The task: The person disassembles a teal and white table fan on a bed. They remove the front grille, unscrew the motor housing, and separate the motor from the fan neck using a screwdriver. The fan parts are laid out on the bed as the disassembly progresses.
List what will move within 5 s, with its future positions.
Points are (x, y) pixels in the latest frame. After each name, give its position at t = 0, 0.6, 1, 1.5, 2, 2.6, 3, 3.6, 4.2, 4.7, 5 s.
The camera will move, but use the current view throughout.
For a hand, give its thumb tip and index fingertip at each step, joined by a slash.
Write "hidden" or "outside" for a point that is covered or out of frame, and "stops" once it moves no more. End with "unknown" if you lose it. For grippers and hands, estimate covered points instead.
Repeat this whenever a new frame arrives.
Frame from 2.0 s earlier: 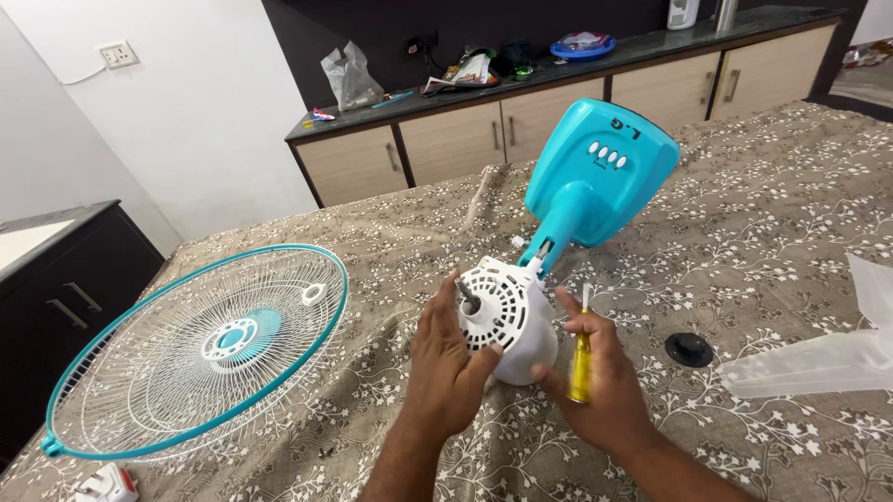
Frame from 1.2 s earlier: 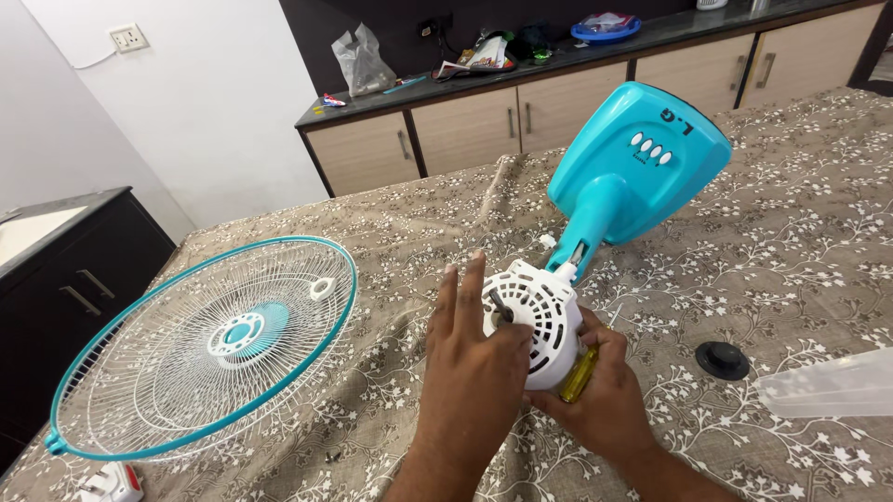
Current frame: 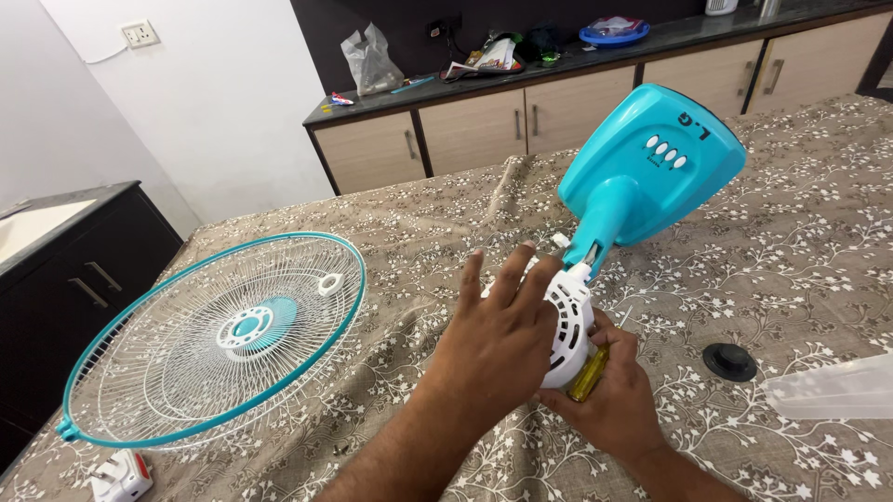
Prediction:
teal and white table fan body: (600, 229) (599, 230) (598, 228) (598, 228) (597, 231) (608, 228) (612, 225) (643, 246) (654, 260) stops
yellow screwdriver: (592, 370) (590, 371) (590, 368) (592, 368) (589, 370) (600, 365) (603, 362) (675, 364) (657, 387) (654, 350) (636, 350)
round white vented motor cover: (565, 323) (565, 327) (561, 328) (554, 326) (524, 328) (543, 327) (542, 324) (555, 340) (544, 382) (537, 384) (537, 384)
left hand: (541, 335)/(537, 315) (542, 331)/(540, 314) (542, 333)/(532, 311) (524, 310)/(523, 299) (440, 341)/(424, 315) (447, 427)/(421, 386) (545, 426)/(457, 333) (561, 391)/(521, 282) (501, 380)/(533, 340) (417, 305)/(417, 294) (415, 269)/(411, 263)
right hand: (535, 388)/(595, 339) (533, 391)/(594, 339) (532, 389)/(593, 339) (533, 388)/(596, 340) (532, 389)/(590, 336) (536, 393)/(598, 328) (539, 387)/(606, 327) (639, 372)/(675, 332) (623, 394)/(653, 356) (633, 344)/(652, 334) (622, 346)/(636, 342)

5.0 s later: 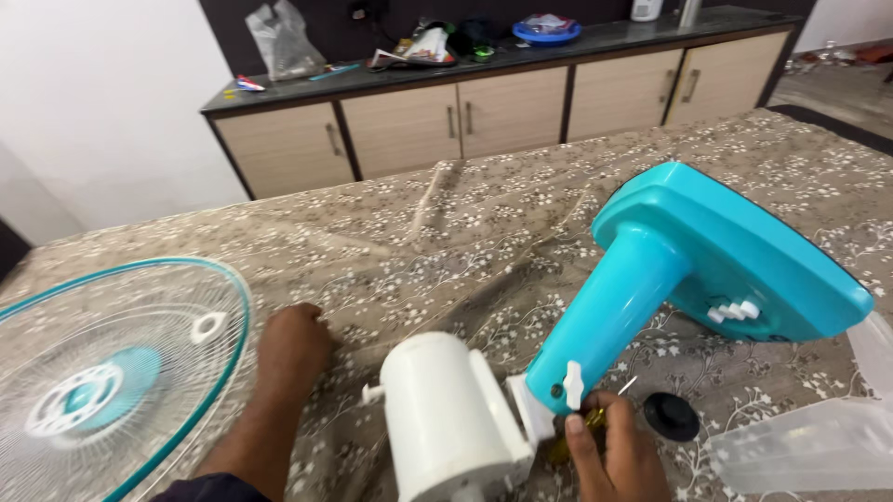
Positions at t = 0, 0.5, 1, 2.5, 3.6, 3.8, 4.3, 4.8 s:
yellow screwdriver: (592, 418) (601, 426) (607, 434) (621, 489) outside outside outside outside
left hand: (323, 323)/(318, 313) (312, 300)/(306, 309) (321, 343)/(311, 344) outside outside outside outside outside
right hand: (577, 418)/(590, 404) (581, 427)/(597, 411) (582, 421)/(601, 410) (578, 449)/(604, 438) outside/(579, 465) (557, 495)/(563, 454) outside/(547, 453) outside/(554, 467)

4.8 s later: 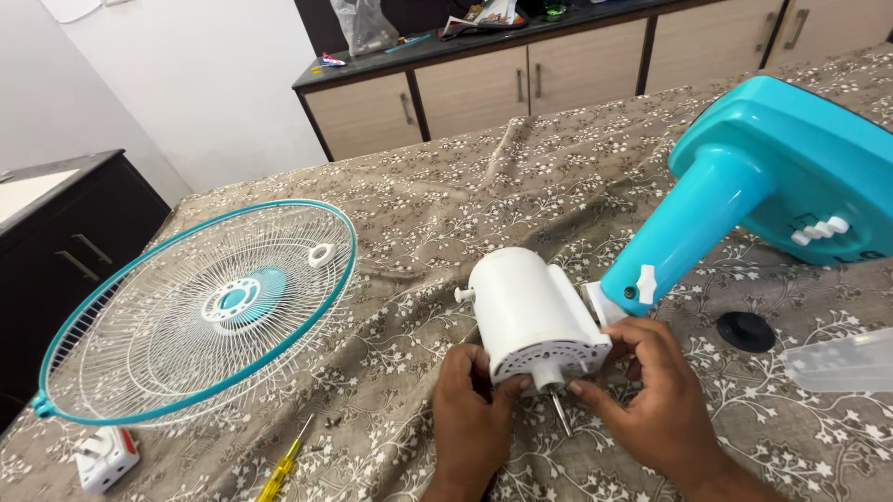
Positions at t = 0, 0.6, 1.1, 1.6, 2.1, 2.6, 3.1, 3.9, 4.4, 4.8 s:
teal and white table fan body: (678, 231) (678, 233) (677, 229) (675, 230) (673, 228) (668, 230) (670, 238) (671, 229) (653, 218) (648, 213)
round white vented motor cover: (548, 363) (547, 369) (546, 370) (546, 370) (535, 369) (532, 379) (544, 383) (549, 369) (522, 328) (518, 324)
left hand: (525, 378)/(489, 375) (527, 377)/(491, 378) (520, 378)/(490, 375) (519, 374)/(492, 342) (518, 382)/(497, 354) (522, 389)/(487, 365) (489, 369)/(487, 378) (518, 374)/(491, 394) (509, 354)/(480, 343) (512, 348)/(478, 339)
right hand: (574, 385)/(609, 331) (572, 388)/(613, 345) (573, 399)/(611, 352) (583, 382)/(635, 328) (521, 392)/(546, 326) (521, 407)/(541, 345) (552, 408)/(547, 365) (583, 369)/(590, 359) (555, 341)/(544, 339) (543, 343)/(537, 333)

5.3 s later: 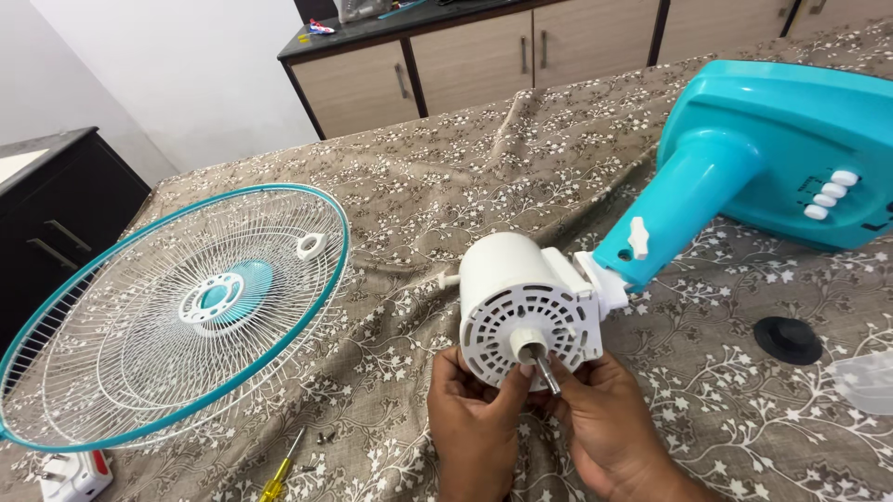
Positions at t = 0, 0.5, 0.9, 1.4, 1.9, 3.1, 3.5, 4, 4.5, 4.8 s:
teal and white table fan body: (674, 206) (664, 207) (664, 211) (664, 218) (669, 217) (676, 229) (689, 234) stops
round white vented motor cover: (527, 335) (519, 325) (512, 333) (512, 338) (514, 349) (516, 368) (520, 373) (519, 378) (517, 371) (524, 374)
left hand: (524, 362)/(491, 354) (508, 364)/(481, 355) (498, 358)/(473, 353) (499, 361)/(475, 354) (490, 362)/(461, 356) (492, 361)/(462, 374) (503, 364)/(462, 385) (501, 366)/(465, 387) (501, 377)/(466, 344) (512, 386)/(470, 340)
right hand: (553, 358)/(548, 346) (551, 361)/(546, 345) (539, 369)/(535, 348) (538, 374)/(536, 356) (542, 373)/(552, 348) (538, 366)/(593, 335) (544, 370)/(582, 355) (537, 379)/(579, 361) (515, 407)/(552, 392) (527, 392)/(576, 344)

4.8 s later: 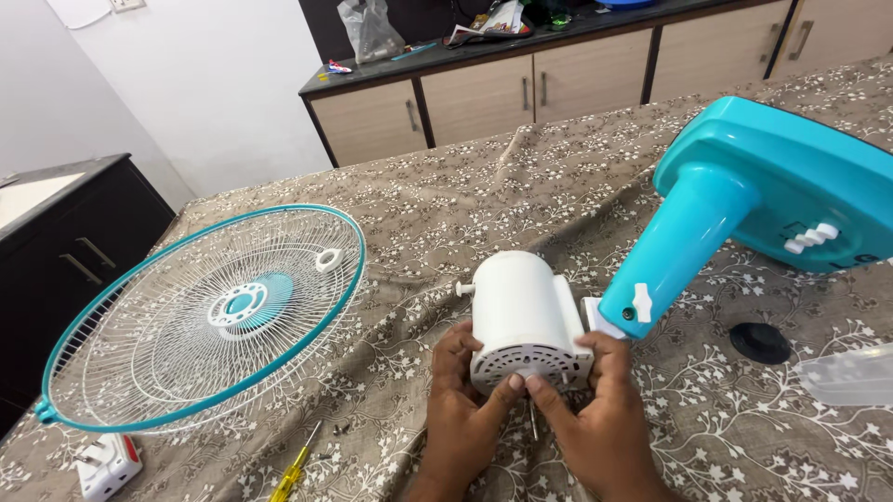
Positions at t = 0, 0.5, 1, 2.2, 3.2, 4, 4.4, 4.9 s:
round white vented motor cover: (527, 368) (527, 381) (528, 383) (551, 439) (404, 323) (440, 306) (439, 313) (415, 312)
left hand: (517, 377)/(480, 337) (508, 384)/(479, 370) (465, 363)/(486, 383) (472, 364)/(489, 373) (395, 369)/(389, 361) (465, 374)/(442, 321) (458, 371)/(440, 328) (448, 367)/(401, 331)
right hand: (530, 383)/(574, 342) (526, 404)/(553, 368) (538, 380)/(574, 336) (564, 394)/(560, 387) (572, 353)/(584, 347) (628, 318)/(656, 305) (682, 318)/(645, 294) (618, 339)/(632, 310)

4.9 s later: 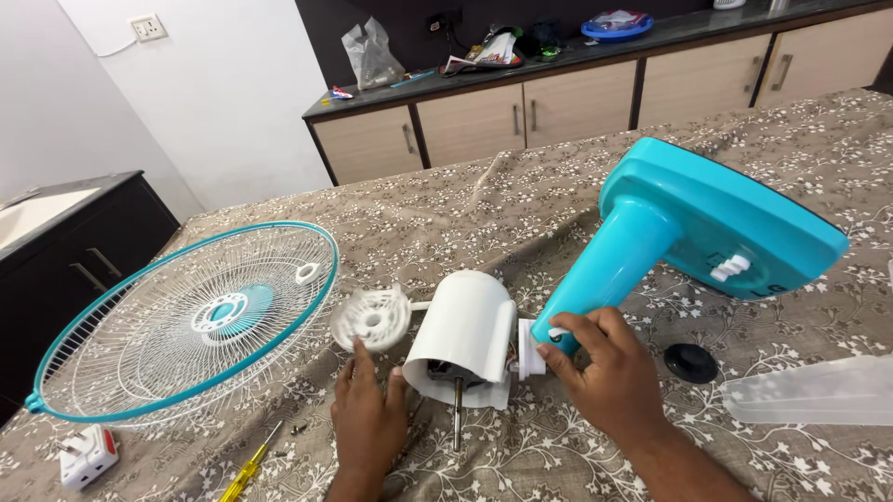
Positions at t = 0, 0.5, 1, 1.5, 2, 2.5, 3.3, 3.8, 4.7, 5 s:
white wing knob: (561, 330) (566, 322) (560, 330) (560, 326) (560, 329) (562, 327) (562, 328) (566, 325) (563, 324) (582, 321)
left hand: (399, 373)/(358, 337) (381, 354)/(366, 345) (486, 432)/(404, 335) (474, 438)/(413, 337) stops
right hand: (540, 348)/(555, 323) (566, 333)/(568, 302) (549, 345)/(559, 317) (583, 325)/(579, 300) (558, 335)/(568, 304) (553, 333)/(572, 313) (568, 328)/(574, 316) (568, 334)/(581, 314) (560, 329)/(576, 303) (574, 318)/(578, 309)

